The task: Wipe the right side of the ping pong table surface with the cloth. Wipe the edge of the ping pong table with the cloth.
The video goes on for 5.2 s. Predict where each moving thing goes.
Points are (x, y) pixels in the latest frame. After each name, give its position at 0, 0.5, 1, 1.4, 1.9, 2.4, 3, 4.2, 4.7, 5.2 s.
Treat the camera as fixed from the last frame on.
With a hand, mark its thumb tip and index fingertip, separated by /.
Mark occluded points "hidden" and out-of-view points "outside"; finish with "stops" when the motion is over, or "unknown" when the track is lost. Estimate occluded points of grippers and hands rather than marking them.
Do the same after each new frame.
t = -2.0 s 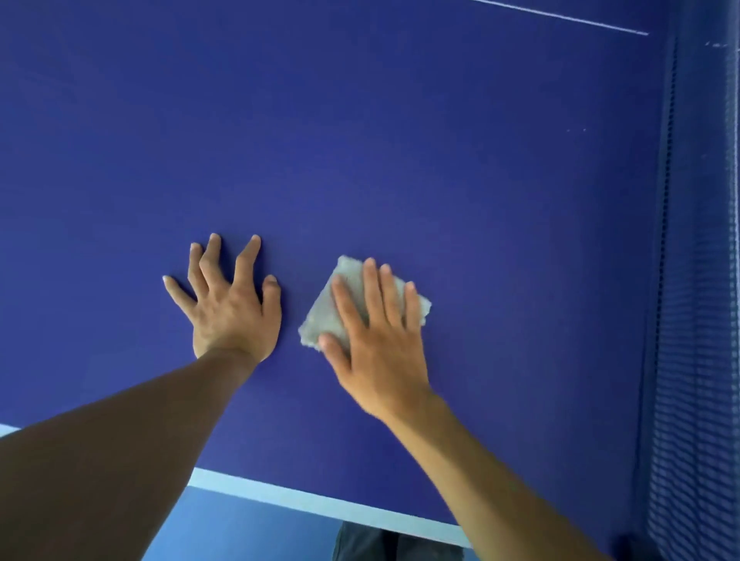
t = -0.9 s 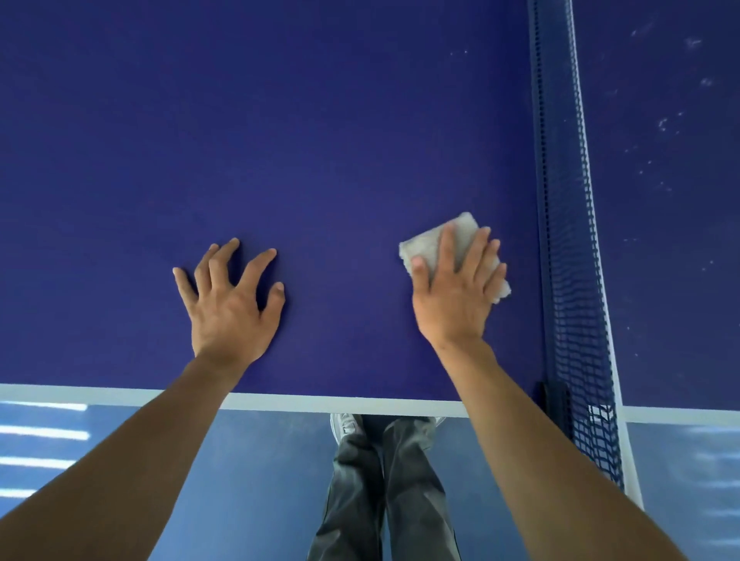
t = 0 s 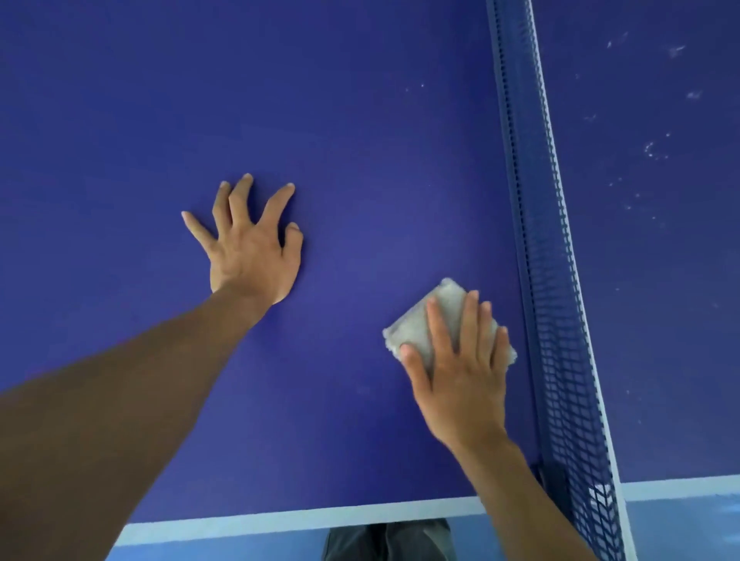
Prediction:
light gray cleaning cloth: (449, 331) (409, 379) (390, 157) (459, 106) (450, 66) (418, 43) (328, 98) (415, 278) (407, 478) outside
left hand: (288, 224)/(283, 186) (290, 225)/(284, 189) (290, 225)/(284, 189) (290, 226)/(285, 190) (289, 227)/(286, 195) (289, 225)/(283, 194) (287, 226)/(283, 193) (285, 221)/(272, 183) (342, 400)/(346, 375) outside
right hand: (412, 345)/(437, 301) (375, 404)/(390, 353) (356, 171)/(385, 135) (425, 102)/(461, 76) (417, 69)/(449, 37) (404, 52)/(410, 26) (309, 126)/(301, 91) (360, 294)/(412, 253) (406, 503)/(403, 469) outside

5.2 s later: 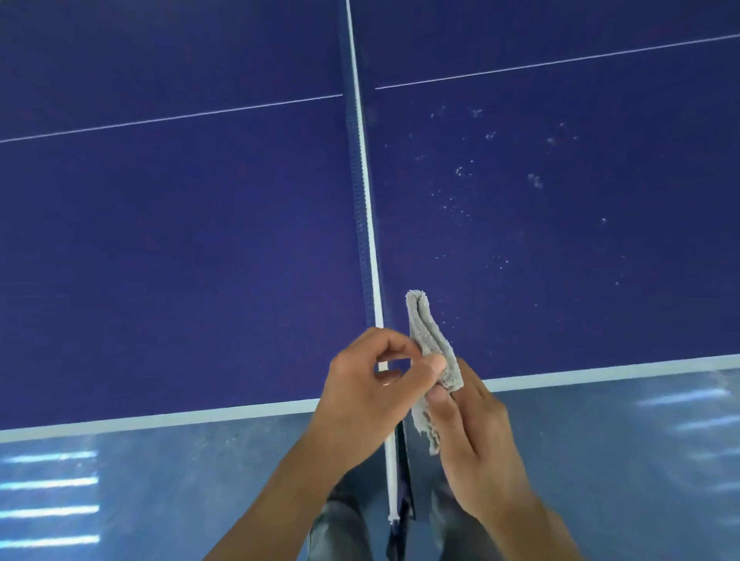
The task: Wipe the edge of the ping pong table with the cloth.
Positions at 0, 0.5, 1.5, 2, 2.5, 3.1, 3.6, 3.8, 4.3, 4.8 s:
light gray cleaning cloth: (431, 353) (571, 338) (505, 276) (498, 337) (486, 353) (464, 329) (411, 321) (461, 343) (418, 274) (404, 204)
left hand: (436, 359)/(427, 362) (487, 348)/(497, 349) (451, 264)/(451, 256) (413, 320)/(402, 298) (391, 290)/(379, 269) (371, 290)/(366, 272) (348, 298)/(349, 275) (354, 292)/(355, 273) (361, 286)/(356, 260) (359, 234)/(358, 204)
right hand: (436, 378)/(410, 353) (632, 300)/(634, 339) (508, 265)/(535, 275) (497, 385)/(490, 335) (479, 387)/(465, 352) (460, 354)/(440, 332) (402, 346)/(384, 315) (457, 369)/(433, 345) (409, 295)/(392, 271) (392, 220)/(380, 199)

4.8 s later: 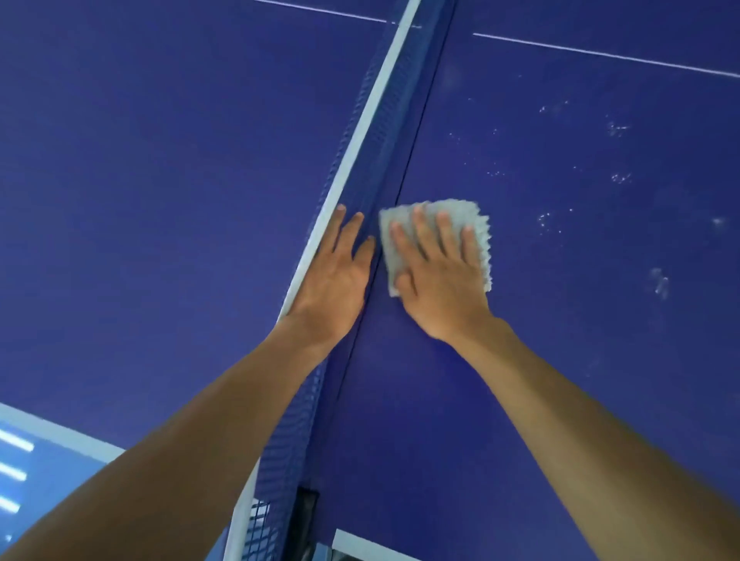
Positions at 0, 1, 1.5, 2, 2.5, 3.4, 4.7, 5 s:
light gray cleaning cloth: (435, 248) (481, 116) (489, 43) (516, 0) (492, 34) (509, 151) (546, 141) (503, 307)
left hand: (352, 266)/(367, 221) (395, 191)/(408, 167) (398, 189)/(410, 172) (397, 192)/(410, 172) (397, 193)/(410, 175) (399, 192)/(406, 177) (400, 190)/(406, 172) (399, 191)/(407, 170)
right hand: (406, 267)/(404, 223) (449, 124)/(457, 88) (457, 48)/(467, 17) outside (465, 42)/(462, 18) (472, 167)/(480, 132) (506, 147)/(529, 115) (466, 327)/(472, 284)

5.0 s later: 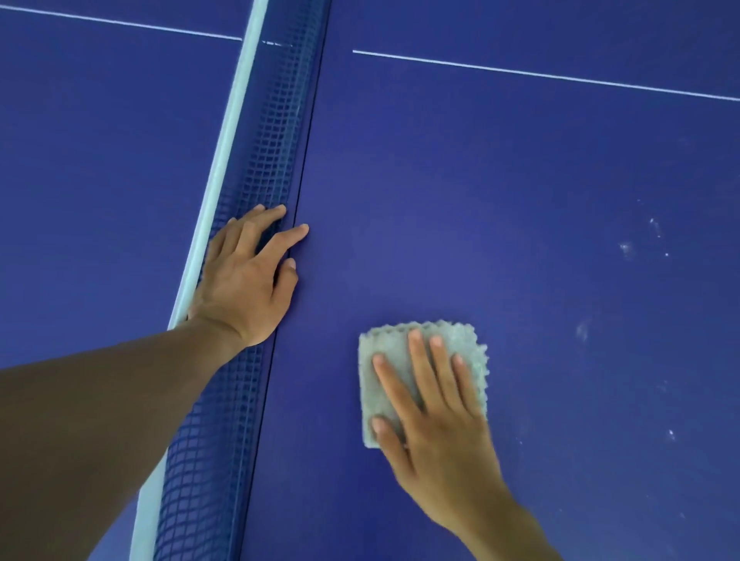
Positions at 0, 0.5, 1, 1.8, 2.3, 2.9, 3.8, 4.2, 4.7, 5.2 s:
light gray cleaning cloth: (422, 383) (361, 373) (545, 511) (558, 468) outside outside outside outside outside outside
left hand: (285, 258)/(295, 226) (284, 266)/(292, 236) (352, 479)/(365, 433) (355, 531)/(365, 479) (352, 550)/(357, 498) outside outside outside/(529, 560) outside/(528, 560) outside
right hand: (384, 415)/(386, 358) (316, 400)/(329, 342) (493, 512)/(522, 456) (503, 460)/(545, 415) outside outside outside outside outside outside/(698, 557)

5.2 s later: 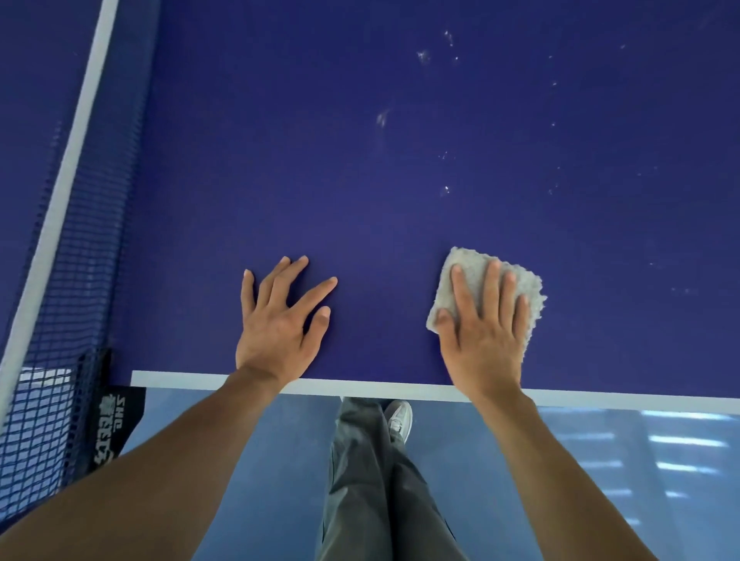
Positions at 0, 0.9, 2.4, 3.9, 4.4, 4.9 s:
light gray cleaning cloth: (486, 298) (387, 192) (439, 94) (369, 11) outside (431, 5)
left hand: (320, 302)/(324, 277) (278, 227)/(274, 202) (294, 144)/(282, 115) (292, 144)/(282, 117) (291, 145)/(282, 118) (282, 141)/(281, 118)
right hand: (450, 312)/(462, 272) (353, 207)/(364, 165) (406, 104)/(432, 71) (340, 29)/outside outside (398, 13)/outside

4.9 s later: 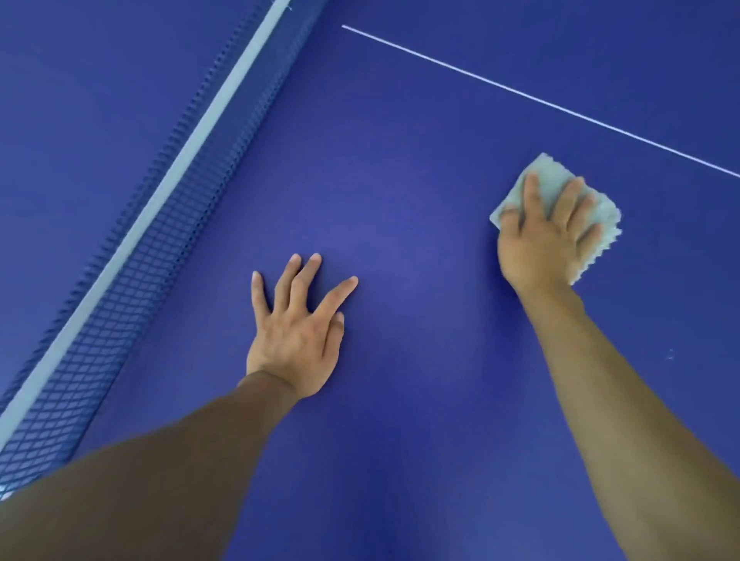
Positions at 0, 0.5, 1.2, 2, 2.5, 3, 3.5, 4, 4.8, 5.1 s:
light gray cleaning cloth: (556, 216) (367, 532) outside outside outside outside outside (642, 490) (644, 399) (737, 346)
left hand: (334, 315)/(344, 279) (289, 327)/(303, 291) (192, 560)/(192, 489) outside outside/(513, 538) outside/(510, 533) outside/(509, 525) (545, 380)/(541, 335) stops
right hand: (515, 211)/(536, 179) outside/(329, 510) outside outside outside outside outside (596, 490)/(624, 439) (596, 397)/(624, 354) (699, 323)/outside

